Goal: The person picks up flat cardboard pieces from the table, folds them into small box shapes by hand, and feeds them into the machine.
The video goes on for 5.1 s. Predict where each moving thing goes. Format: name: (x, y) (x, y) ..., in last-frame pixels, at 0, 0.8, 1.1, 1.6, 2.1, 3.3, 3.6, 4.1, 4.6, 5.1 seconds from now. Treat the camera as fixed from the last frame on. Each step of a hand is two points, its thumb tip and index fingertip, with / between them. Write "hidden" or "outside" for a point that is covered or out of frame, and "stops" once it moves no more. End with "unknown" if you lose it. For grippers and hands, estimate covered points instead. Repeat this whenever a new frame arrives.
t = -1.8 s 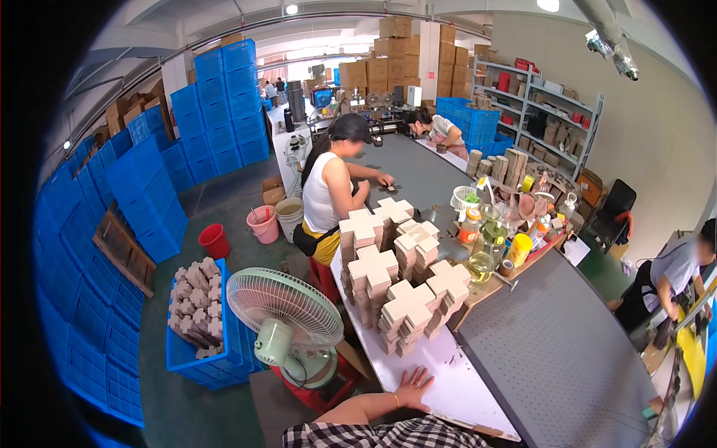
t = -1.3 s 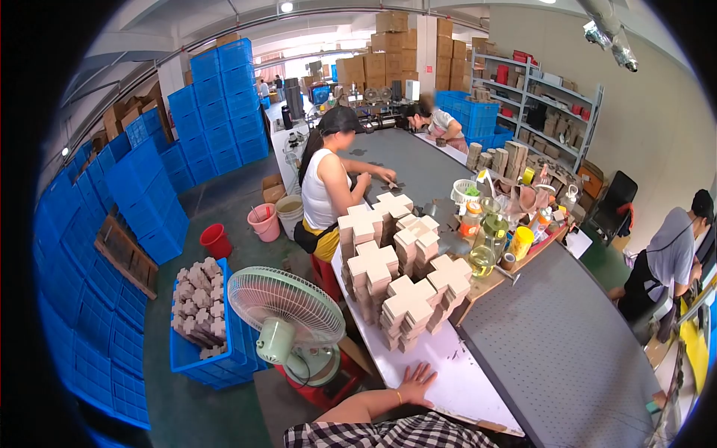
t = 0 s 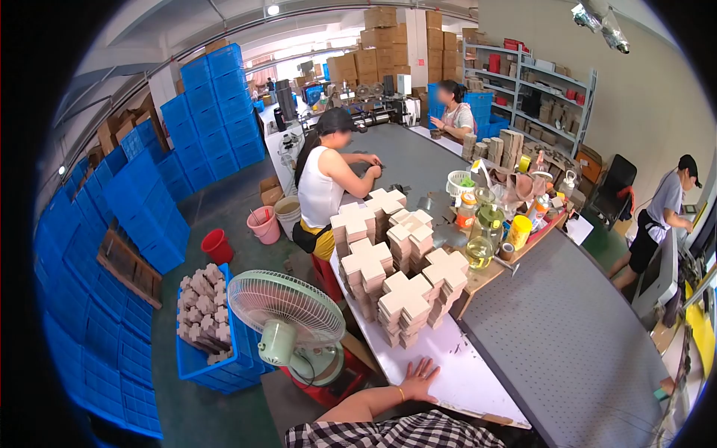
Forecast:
right hand: (449, 398)/(447, 368) (509, 395)/(529, 385) (530, 402)/(548, 394) (554, 415)/(566, 409) (565, 444)/(577, 442) outside stops

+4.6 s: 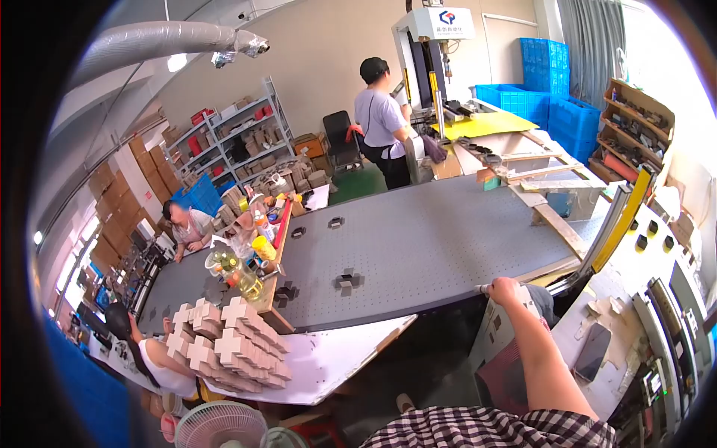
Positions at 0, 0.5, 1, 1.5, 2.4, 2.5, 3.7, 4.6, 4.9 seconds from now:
dark cardboard box blank: (348, 281) (348, 281) (348, 281) (348, 281) (502, 301) (538, 318) (700, 331) hidden hidden
dark cardboard box blank: (287, 293) (287, 293) (287, 293) (287, 293) (287, 293) (287, 293) hidden (370, 247) (417, 213)
left hand: (371, 418)/(361, 413) (371, 414)/(364, 415) (368, 427)/(365, 432) (381, 345)/(382, 351) (493, 266)/(492, 266) (540, 294)/(541, 290) unknown
right hand: (489, 286)/(497, 288) (489, 286)/(496, 288) (488, 286)/(495, 288) (486, 286)/(495, 288) (522, 273)/(527, 264) (557, 299)/(563, 284) unknown

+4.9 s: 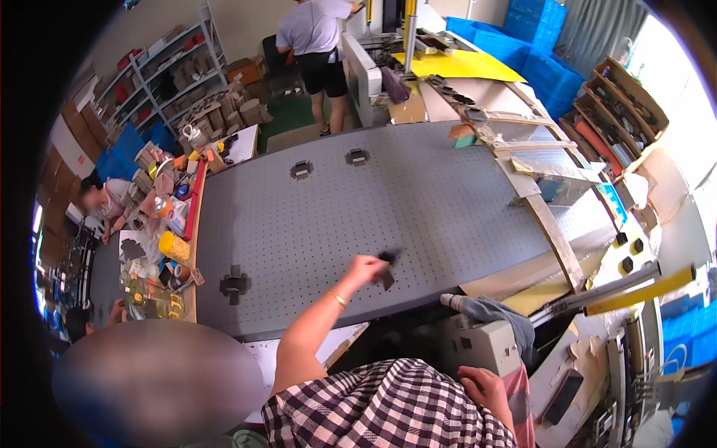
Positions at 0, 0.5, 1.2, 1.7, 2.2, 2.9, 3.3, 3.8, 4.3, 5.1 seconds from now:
dark cardboard box blank: (387, 267) (548, 432) (574, 419) (650, 379) hidden hidden hidden hidden hidden (633, 278)
dark cardboard box blank: (234, 284) (234, 284) (234, 284) (234, 284) (234, 284) (297, 269) (489, 304) outside (599, 445) (668, 396)
left hand: (385, 264)/(383, 271) outside (595, 438)/(609, 433) (660, 391)/(675, 376) (612, 412)/(624, 407) (295, 278)/(294, 275) (476, 307)/(473, 305) outside (588, 442)/(601, 437) (661, 398)/(680, 381)
right hand: (466, 381)/(466, 371) outside/(573, 447) (599, 447)/(618, 436) (659, 401)/(669, 393) (598, 433)/(602, 429) (481, 368)/(480, 358) (513, 398)/(514, 388) outside outside/(610, 442) (671, 411)/(677, 404)

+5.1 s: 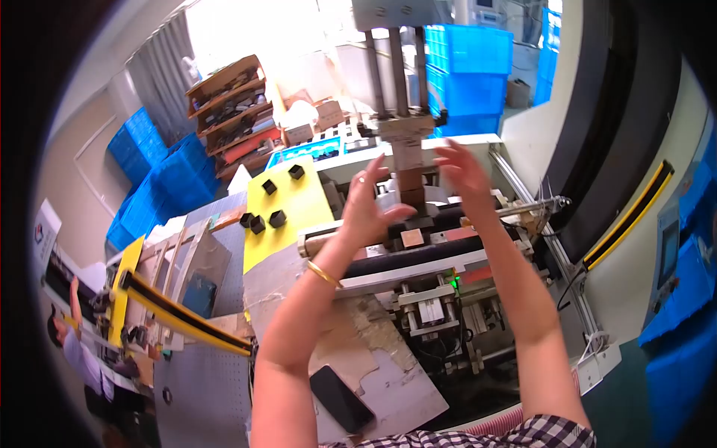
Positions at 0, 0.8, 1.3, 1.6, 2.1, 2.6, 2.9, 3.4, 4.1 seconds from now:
dark cardboard box blank: hidden outside outside outside outside (431, 306) (416, 190) hidden hidden
left hand: (408, 210)/(386, 162) outside outside outside (388, 442)/(391, 430) (403, 321)/(400, 287) (399, 201)/(389, 162) (301, 399)/(298, 390) outside
right hand: (448, 172)/(446, 148) outside outside outside (419, 436)/(413, 407) (435, 312)/(434, 267) (424, 192)/(425, 162) (368, 434)/(360, 428) outside

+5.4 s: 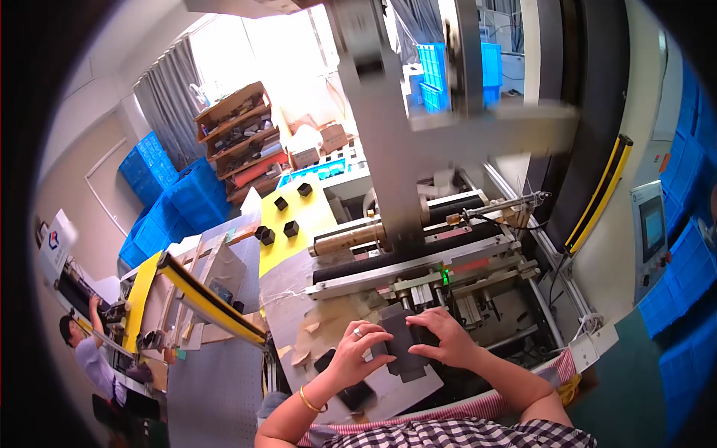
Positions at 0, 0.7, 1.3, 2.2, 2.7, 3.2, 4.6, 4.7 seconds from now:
dark cardboard box blank: (403, 342) (380, 160) hidden hidden hidden hidden hidden hidden
dark cardboard box blank: hidden hidden hidden outside outside (402, 330) hidden hidden
left hand: (392, 359)/(391, 338) (391, 198)/(379, 162) (233, 436)/(234, 435) outside (354, 445)/(354, 438) (392, 352)/(393, 328) outside outside
right hand: (412, 351)/(409, 318) (404, 184)/(403, 160) outside outside (384, 437)/(372, 416) (414, 341)/(409, 306) outside outside

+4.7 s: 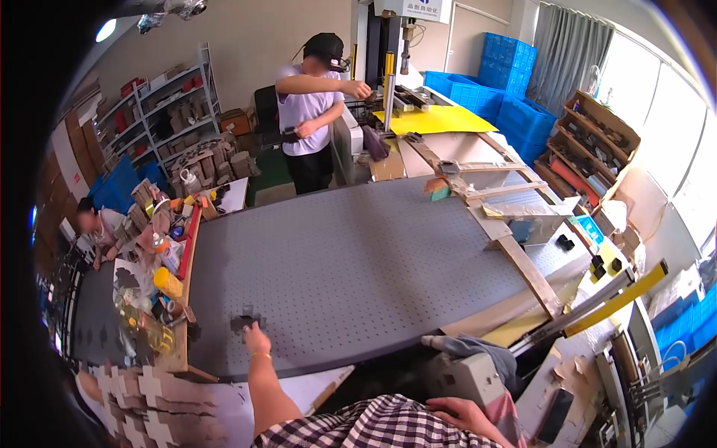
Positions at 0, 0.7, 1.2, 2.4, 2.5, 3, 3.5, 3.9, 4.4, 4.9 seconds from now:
dark cardboard box blank: (245, 323) (265, 318) (520, 409) (670, 387) (670, 387) hidden hidden hidden hidden hidden
dark cardboard box blank: (193, 332) (193, 332) (193, 332) (193, 332) (193, 332) (193, 332) (248, 322) (504, 389) hidden (657, 440)
left hand: (261, 334)/(256, 323) (260, 332)/(258, 324) (504, 407)/(506, 401) (662, 392)/(681, 369) (645, 407)/(667, 384) (320, 317)/(317, 316) (245, 330)/(244, 326) (471, 377)/(472, 371) outside (611, 436)/(626, 428)
right hand: (435, 415)/(431, 401) (422, 431)/(419, 418) (537, 435)/(550, 418) (675, 402)/(681, 394) (656, 418)/(656, 414) (468, 435)/(464, 422) (405, 404)/(396, 389) (503, 431)/(509, 416) outside (617, 444)/(634, 432)

